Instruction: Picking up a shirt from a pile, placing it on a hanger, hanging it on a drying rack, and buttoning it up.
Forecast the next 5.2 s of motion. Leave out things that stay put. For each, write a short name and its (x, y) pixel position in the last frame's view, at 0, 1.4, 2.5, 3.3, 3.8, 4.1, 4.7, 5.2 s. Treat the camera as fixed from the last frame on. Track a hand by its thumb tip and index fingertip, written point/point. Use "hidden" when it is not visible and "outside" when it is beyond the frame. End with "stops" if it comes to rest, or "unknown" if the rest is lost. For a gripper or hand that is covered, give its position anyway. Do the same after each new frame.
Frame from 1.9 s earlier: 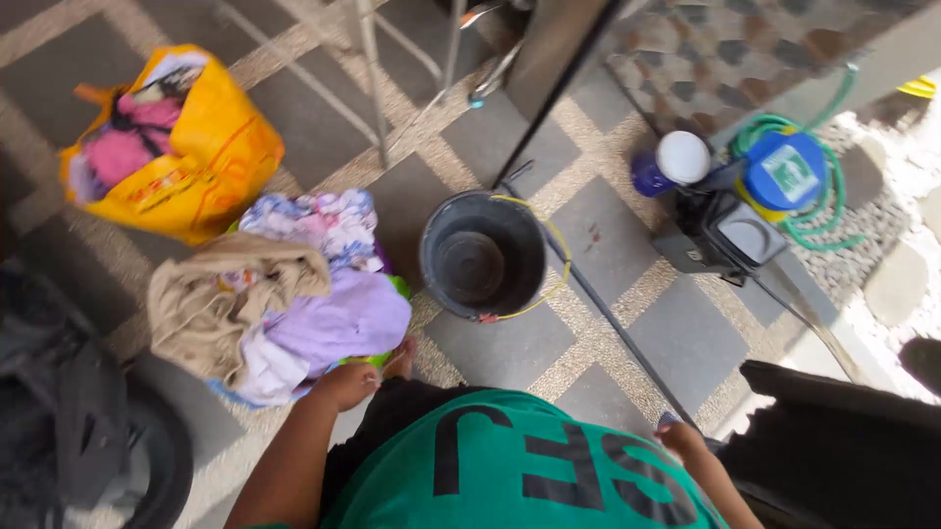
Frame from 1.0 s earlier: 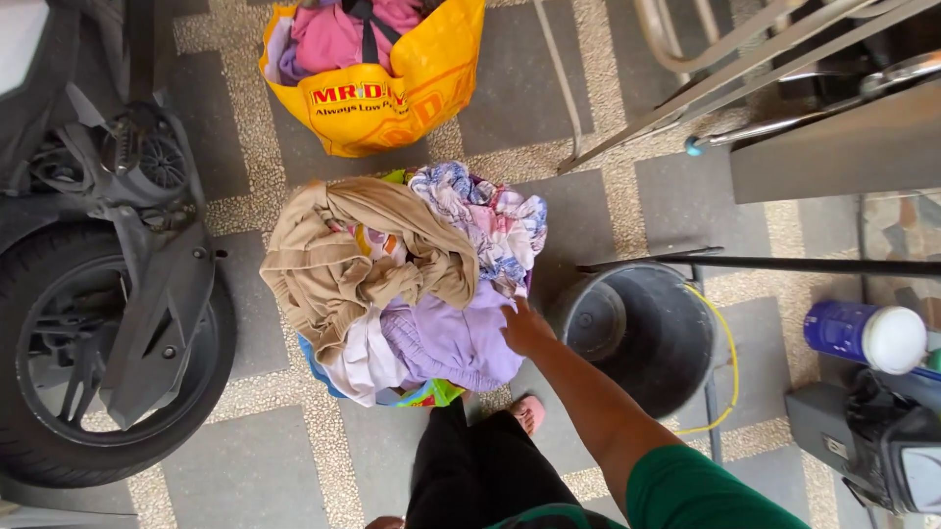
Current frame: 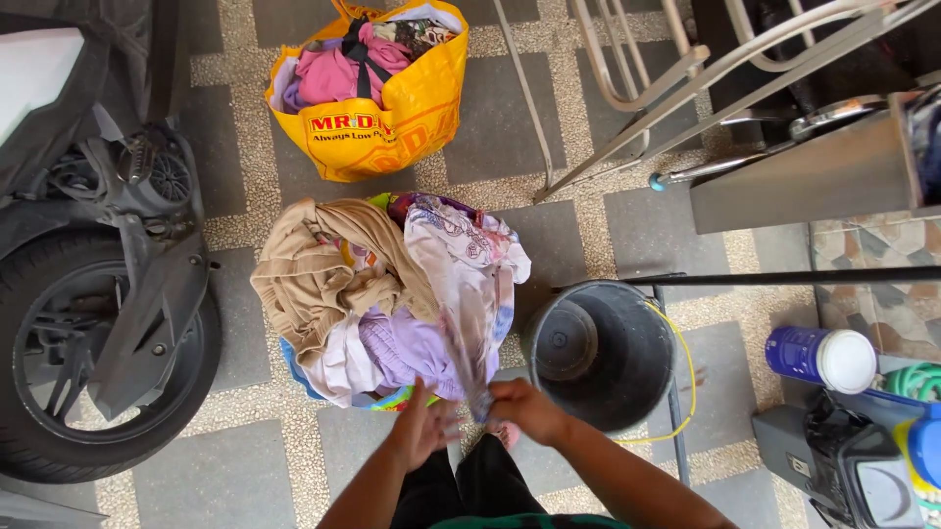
white shirt with red and blue pattern: (463, 279) (533, 400) outside outside hidden hidden outside outside
left hand: (417, 380)/(434, 383) (311, 242)/(316, 227) outside outside unknown
right hand: (489, 417)/(481, 419) outside outside outside outside outside outside outside

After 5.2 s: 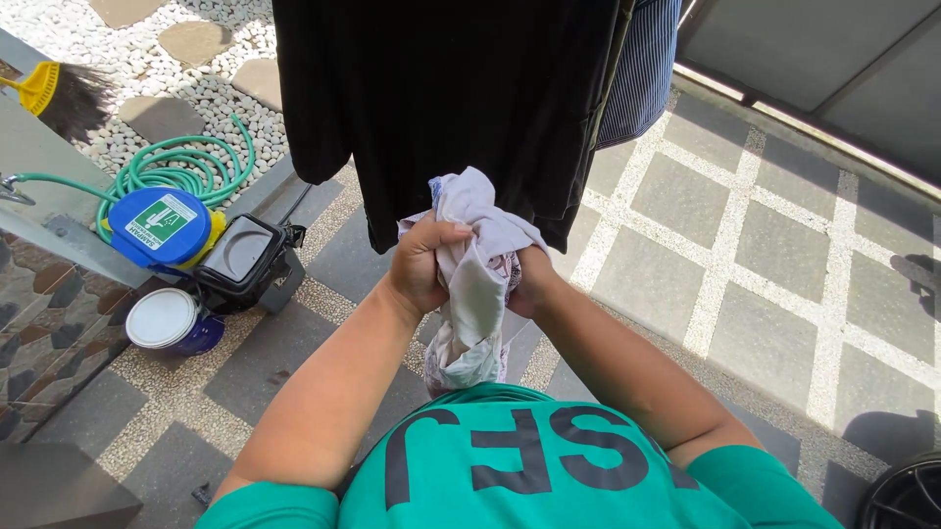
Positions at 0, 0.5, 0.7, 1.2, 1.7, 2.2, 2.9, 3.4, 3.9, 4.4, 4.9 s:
white shirt with red and blue pattern: (478, 272) (491, 203) (500, 200) (495, 259) (450, 300) (342, 291) (400, 336) (427, 312) (466, 296) (444, 324) (375, 334)
left hand: (475, 237)/(483, 201) (380, 70)/(416, 47) (420, 84)/(457, 82) (498, 107)/(494, 149) (446, 242)/(471, 180) (178, 240)/(152, 229) (387, 290)/(398, 278) (437, 258)/(456, 250) (469, 319)/(481, 297) (432, 284)/(439, 279) (267, 273)/(269, 258)
right hand: (539, 253)/(519, 227) (693, 257)/(687, 220) (693, 271)/(706, 262) (584, 261)/(586, 261) (459, 239)/(470, 189) (483, 231)/(484, 229) (415, 251)/(411, 205) (449, 276)/(454, 293) (457, 283)/(453, 285) (472, 299)/(454, 289) (497, 323)/(460, 302)

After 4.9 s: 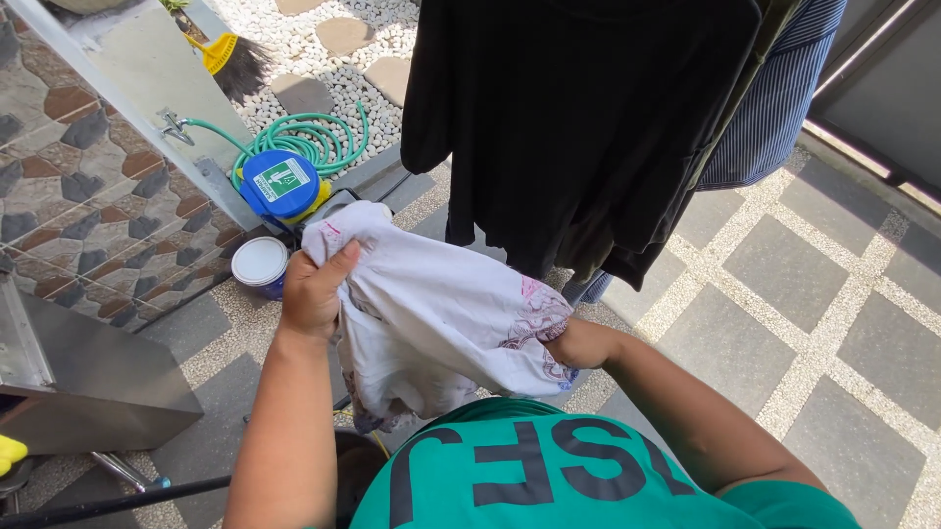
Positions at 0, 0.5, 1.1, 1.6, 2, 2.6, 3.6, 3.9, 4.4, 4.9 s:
white shirt with red and blue pattern: (434, 316) (390, 301) (362, 314) (391, 302) (392, 278) (452, 329) (452, 292) (442, 294) (403, 345) (319, 394)
left hand: (359, 236)/(364, 224) (266, 231)/(255, 206) (207, 237)/(214, 199) (384, 229)/(429, 210) (325, 228)/(368, 212) (305, 270)/(293, 301) (307, 222)/(299, 204) (281, 225)/(287, 225) (285, 324)/(351, 304) (317, 367)/(307, 348)
right hand: (548, 339)/(518, 310) (628, 256)/(643, 241) (574, 294)/(580, 263) (416, 341)/(435, 278) (460, 264)/(456, 241) (571, 254)/(564, 231) (639, 196)/(630, 174) (629, 190)/(624, 189) (433, 268)/(428, 265) (48, 328)/(59, 305)

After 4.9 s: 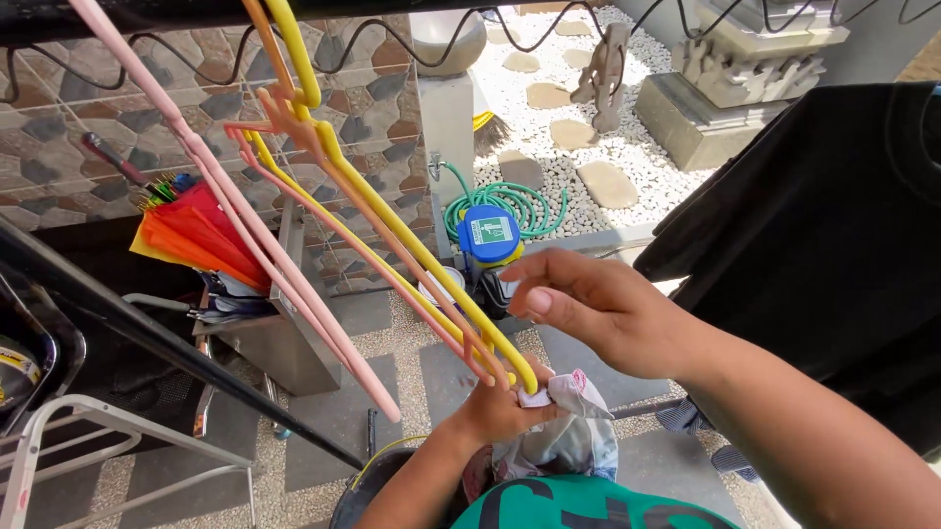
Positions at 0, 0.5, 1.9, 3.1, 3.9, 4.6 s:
white shirt with red and blue pattern: (556, 433) (526, 421) (747, 444) (825, 421) outside (900, 517)
yellow plastic hanger: (360, 198) (379, 118) outside (935, 518) outside outside
left hand: (565, 408)/(558, 388) (534, 385)/(516, 373) (646, 264)/(641, 259) outside (936, 508)/(933, 506) outside
right hand: (535, 299)/(503, 282) (454, 229)/(428, 222) outside (832, 489)/(903, 500) outside outside

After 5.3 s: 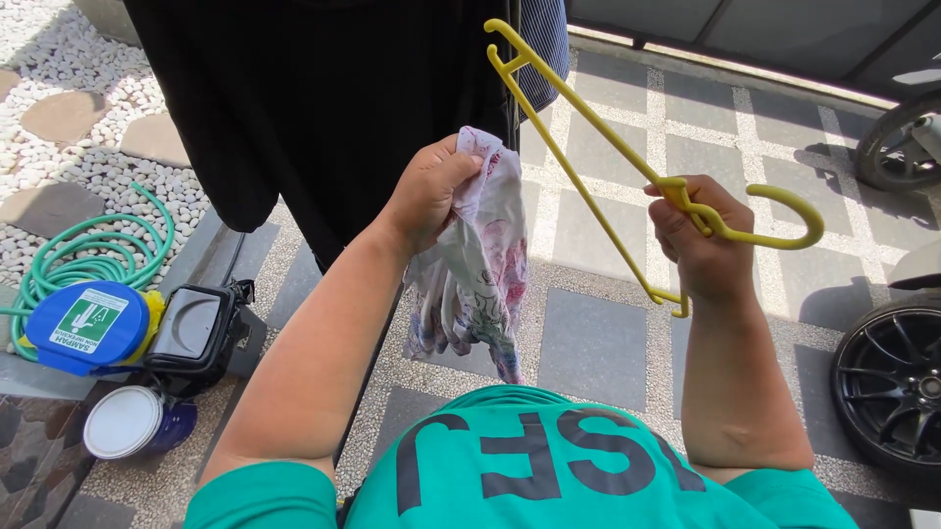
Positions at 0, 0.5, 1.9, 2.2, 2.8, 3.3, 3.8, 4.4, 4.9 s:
white shirt with red and blue pattern: (473, 257) (460, 271) (421, 254) (388, 313) (389, 294) (400, 268) (395, 294) (393, 310) (411, 315)
yellow plastic hanger: (647, 198) (673, 243) (512, 266) (485, 284) (482, 271) (434, 209) (407, 175) (357, 192) (364, 186)
left hand: (481, 161)/(491, 162) (465, 154)/(467, 162) (412, 221)/(452, 195) (414, 233)/(410, 215) (394, 205)/(390, 205) (333, 173)/(327, 176) (299, 166)/(281, 154) (210, 199)/(218, 203) (224, 201)/(222, 222)
right hand: (656, 200)/(650, 193) (691, 252)/(671, 241) (506, 266)/(497, 259) (488, 323)/(471, 292) (448, 220)/(442, 222) (470, 246)/(470, 244) (497, 231)/(499, 220) (536, 217)/(509, 186) (518, 184)/(494, 154)

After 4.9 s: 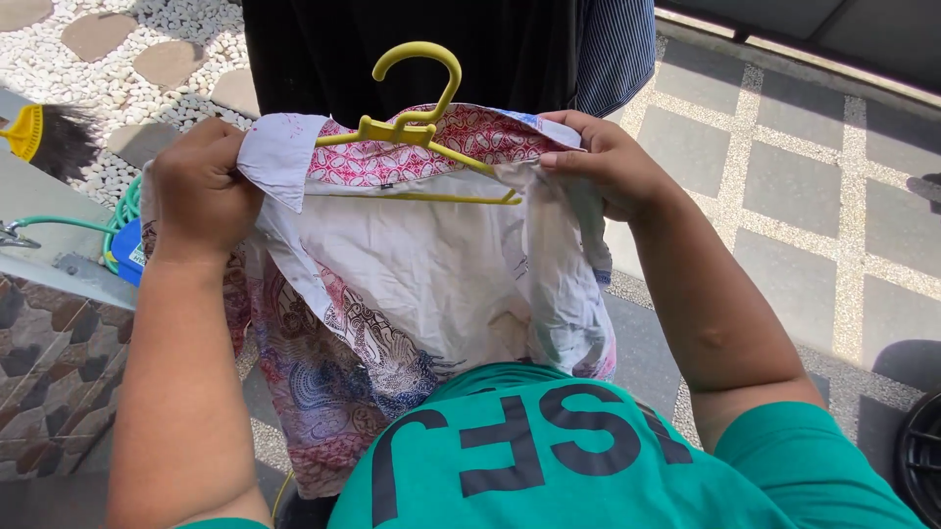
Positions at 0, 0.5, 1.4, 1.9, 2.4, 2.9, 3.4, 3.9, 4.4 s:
white shirt with red and blue pattern: (419, 279) (420, 254) (410, 238) (417, 236) (412, 235) (400, 210) (419, 192) (462, 243) (447, 229)
yellow plastic hanger: (394, 147) (322, 106) (340, 99) (412, 113) (473, 105) (483, 86) (520, 67) (482, 125) (456, 112)
left hand: (261, 144)/(257, 164) (251, 143)/(234, 142) (256, 132)/(255, 160) (305, 132)/(298, 157) (377, 201)/(322, 150) (453, 242)/(450, 198) (441, 249)/(449, 230) (375, 185)/(346, 126) (307, 150)/(302, 160)
right hand: (544, 161)/(528, 129) (509, 185)/(460, 171) (492, 224)/(490, 218) (499, 165)/(545, 109) (506, 132)/(495, 123) (497, 134)/(489, 142) (526, 129)/(515, 135) (509, 166)/(505, 162) (515, 114)/(508, 109)

